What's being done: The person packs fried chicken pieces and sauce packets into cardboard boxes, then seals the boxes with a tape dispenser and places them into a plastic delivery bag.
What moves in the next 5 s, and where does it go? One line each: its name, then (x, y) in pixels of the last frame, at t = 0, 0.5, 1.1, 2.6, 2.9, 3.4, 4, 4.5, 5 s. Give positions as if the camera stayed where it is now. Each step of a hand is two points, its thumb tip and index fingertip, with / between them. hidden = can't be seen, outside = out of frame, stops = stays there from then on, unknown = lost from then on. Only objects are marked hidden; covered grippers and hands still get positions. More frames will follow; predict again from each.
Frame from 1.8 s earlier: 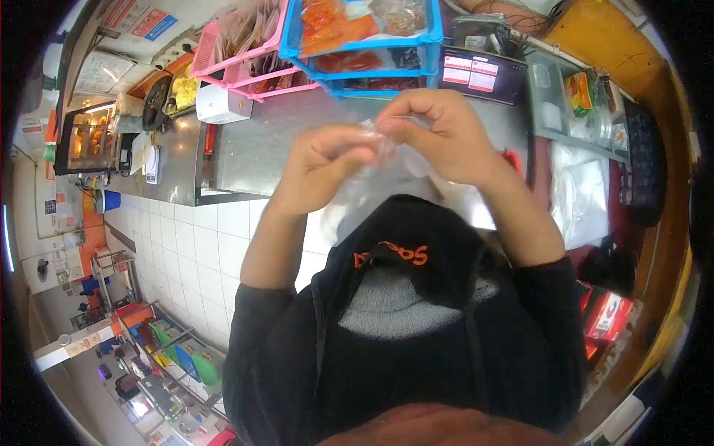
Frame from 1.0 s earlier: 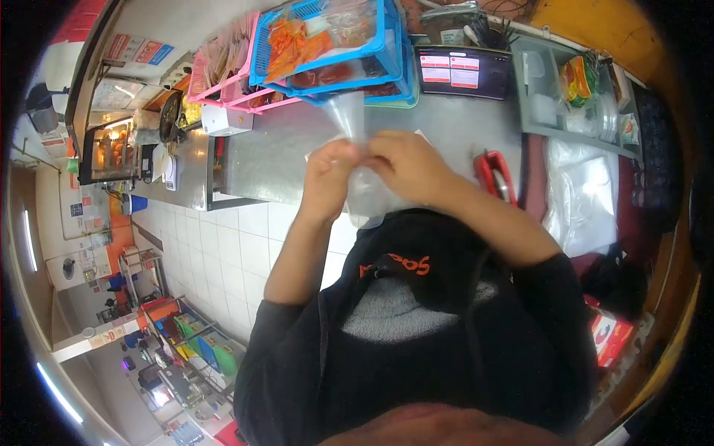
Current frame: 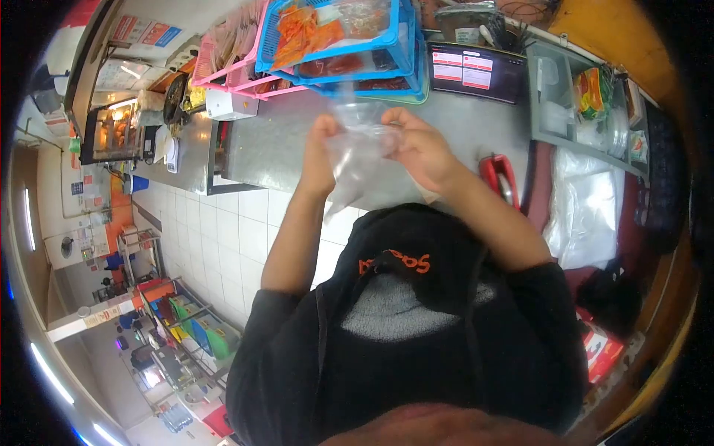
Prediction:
clear plastic bag: (357, 151) (336, 124) (355, 132) (388, 142) (413, 124) (324, 173) (183, 197) (155, 186) (160, 203)
left hand: (346, 135)/(341, 132) (301, 128)/(294, 147) (317, 145)/(316, 141) (322, 140)/(326, 125) (386, 180)/(395, 138) (275, 168)/(286, 149) (174, 190)/(167, 169) (131, 170)/(127, 172) (155, 191)/(157, 186)
right hand: (394, 125)/(392, 122) (393, 128)/(405, 126) (384, 111)/(391, 102) (400, 79)/(391, 84) (438, 56)/(420, 65) (347, 165)/(319, 127) (183, 198)/(187, 184) (190, 210)/(204, 199) (168, 225)/(161, 212)

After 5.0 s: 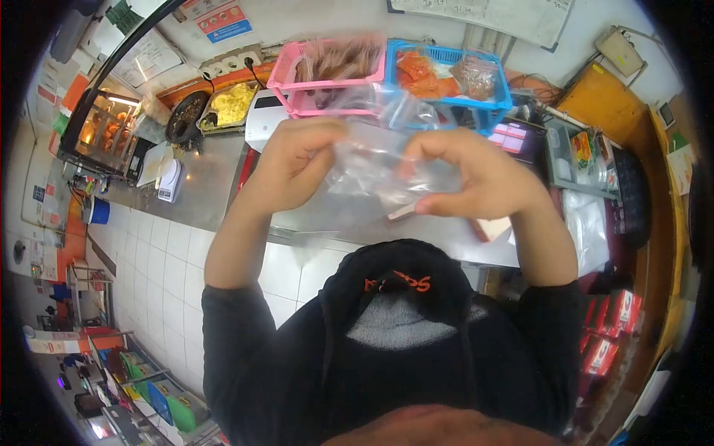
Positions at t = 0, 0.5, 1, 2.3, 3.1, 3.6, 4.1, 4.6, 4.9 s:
clear plastic bag: (377, 165) (331, 189) (367, 188) (375, 201) (412, 222) (426, 136) (509, 167) (528, 193) (545, 183)
left hand: (335, 153)/(353, 145) (281, 162)/(301, 154) (332, 174)/(345, 179) (330, 161)/(342, 154) (349, 268)/(366, 257) (364, 150)/(365, 148) (427, 202)/(424, 188) (458, 196)/(449, 197) (470, 214)/(456, 202)
right hand: (415, 194)/(412, 171) (408, 219)/(425, 215) (425, 186)/(425, 178) (440, 213)/(435, 207) (433, 332)/(424, 324) (449, 176)/(441, 169) (514, 153)/(508, 132) (535, 224)/(523, 219) (558, 153)/(557, 142)

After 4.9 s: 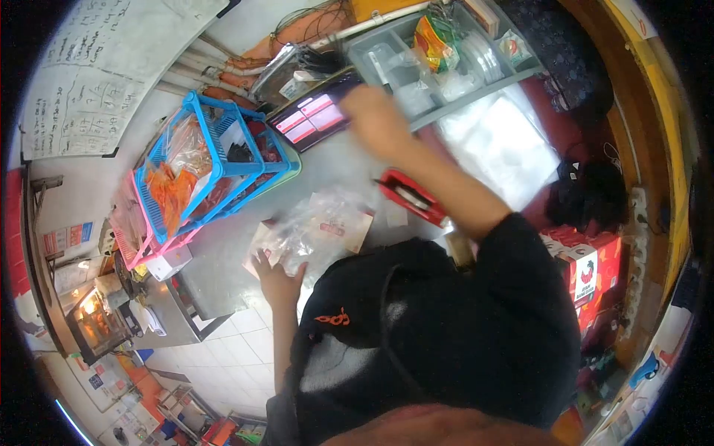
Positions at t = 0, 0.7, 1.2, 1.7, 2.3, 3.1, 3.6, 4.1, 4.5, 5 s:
clear plastic bag: (312, 229) (312, 229) (312, 229) (312, 229) (312, 229) (312, 229) (329, 212) (294, 244) (228, 300) (212, 303)
red and cream chicken box: (268, 245) (268, 245) (268, 245) (268, 245) (268, 245) (268, 245) (268, 245) (268, 245) (268, 245) (253, 255)
bunch of disposable plastic gloves: (457, 83) (473, 68) (273, 210) (287, 246) (271, 227) (215, 230) hidden hidden hidden hidden
left hand: (301, 266)/(281, 265) (306, 259)/(292, 270) (300, 237)/(301, 241) (302, 246)/(290, 226) (251, 240)/(255, 232) (221, 249)/(215, 238) (310, 234)/(310, 209) (272, 233)/(274, 235) (193, 332)/(196, 330) (201, 322)/(207, 325)
right hand: (357, 119)/(346, 106) (507, 55)/(509, 64) (307, 223)/(299, 221) (311, 241)/(288, 216) (293, 216)/(289, 207) (448, 79)/(456, 80) (443, 73)/(448, 55) (307, 244)/(304, 242) (223, 292)/(200, 286) (260, 271)/(227, 252)

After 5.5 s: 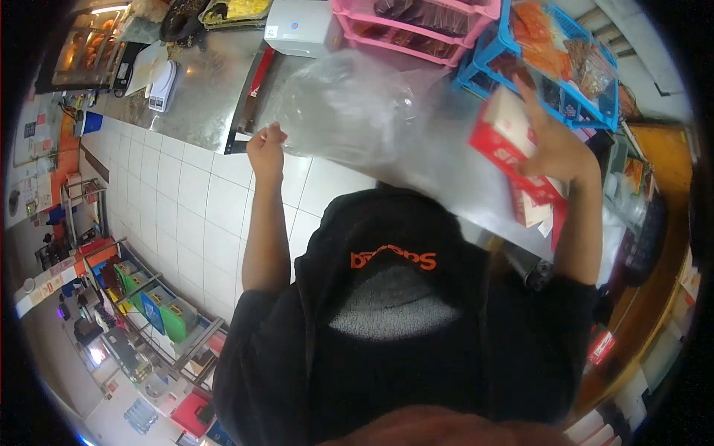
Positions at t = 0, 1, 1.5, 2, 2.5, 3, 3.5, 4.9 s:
clear plastic bag: (346, 109) (296, 150) (412, 151) (412, 147) (349, 136) (376, 139) (385, 146) (385, 146)
red and cream chicken box: (511, 139) (326, 143) (412, 144) (412, 144) hidden hidden hidden hidden
red and cream chicken box: (532, 206) (532, 206) (532, 206) (524, 181) (403, 111) (387, 143) (410, 147) (410, 147)
paper order receipt: (550, 224) (550, 224) (550, 224) (550, 224) (550, 224) (550, 224) (550, 224) (641, 234)
left hand: (279, 122)/(286, 137) (220, 158)/(245, 139) (321, 140)/(347, 134) (333, 142)/(344, 151) (299, 138)/(345, 157) (297, 146)/(330, 159) (361, 115)/(336, 109) (631, 253)/(624, 181)
right hand: (521, 169)/(516, 80) (330, 149)/(322, 129) (506, 135)/(500, 99) (523, 188)/(549, 157) (407, 157)/(433, 77) (403, 158)/(389, 120) (512, 225)/(520, 213) (571, 251)/(568, 254)

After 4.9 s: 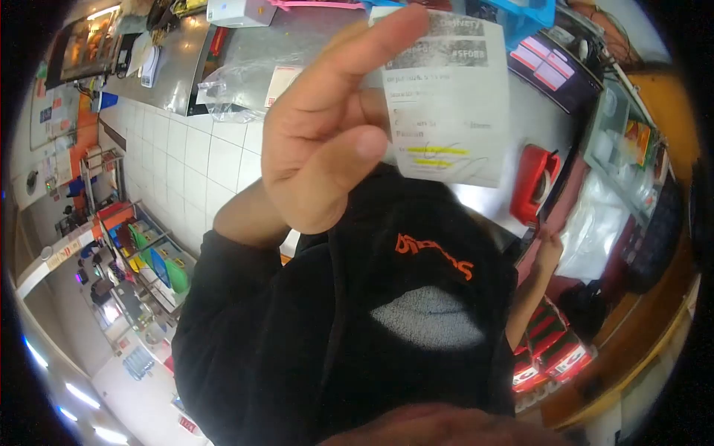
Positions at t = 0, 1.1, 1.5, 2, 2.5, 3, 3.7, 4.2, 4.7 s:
clear plastic bag: (243, 89) (243, 89) (243, 89) (243, 89) (243, 89) (243, 89) (283, 93) (305, 101) (306, 99)
red and cream chicken box: (286, 86) (286, 86) (286, 86) (286, 86) (286, 86) (286, 86) (286, 86) (291, 101) (270, 97)
paper order receipt: (444, 98) (288, 90) (279, 91) (279, 88) (275, 89) (275, 89) hidden hidden hidden
left hand: (393, 151)/(395, 16) (292, 93)/(295, 74) (290, 105)/(289, 73) (291, 106)/(291, 72) (281, 88)/(275, 62) (220, 117)/(230, 95) (295, 83)/(301, 75) (244, 92)/(251, 45) (307, 102)/(309, 82)
right hand: (542, 226)/(539, 229) (203, 98)/(203, 99) (305, 86)/(312, 86) (284, 92)/(303, 83) (315, 95)/(319, 84) (304, 100)/(320, 80) (280, 91)/(293, 64) (324, 82)/(325, 80) (303, 97)/(309, 84)

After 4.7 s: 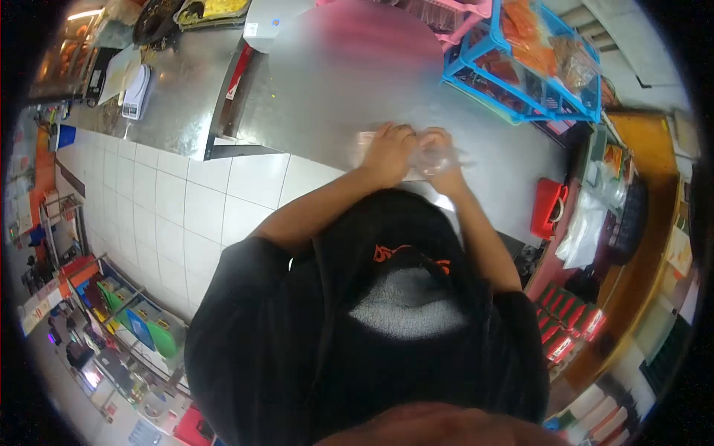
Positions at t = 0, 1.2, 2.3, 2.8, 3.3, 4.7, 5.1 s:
clear plastic bag: (413, 156) (489, 112) (468, 158) (453, 155) hidden (472, 179) (476, 175)
red and cream chicken box: hidden (371, 148) (523, 173) (508, 173) hidden hidden hidden
red and cream chicken box: (374, 151) (547, 112) (503, 169) (489, 167) hidden (512, 163) (513, 168)
left hand: (413, 159)/(417, 139) (299, 46)/(242, 40) (504, 176)/(503, 173) (489, 162)/(487, 158) unknown
right hand: (417, 155)/(421, 142) (648, 179)/(600, 53) (586, 160)/(589, 153) (583, 149)/(583, 146) unknown

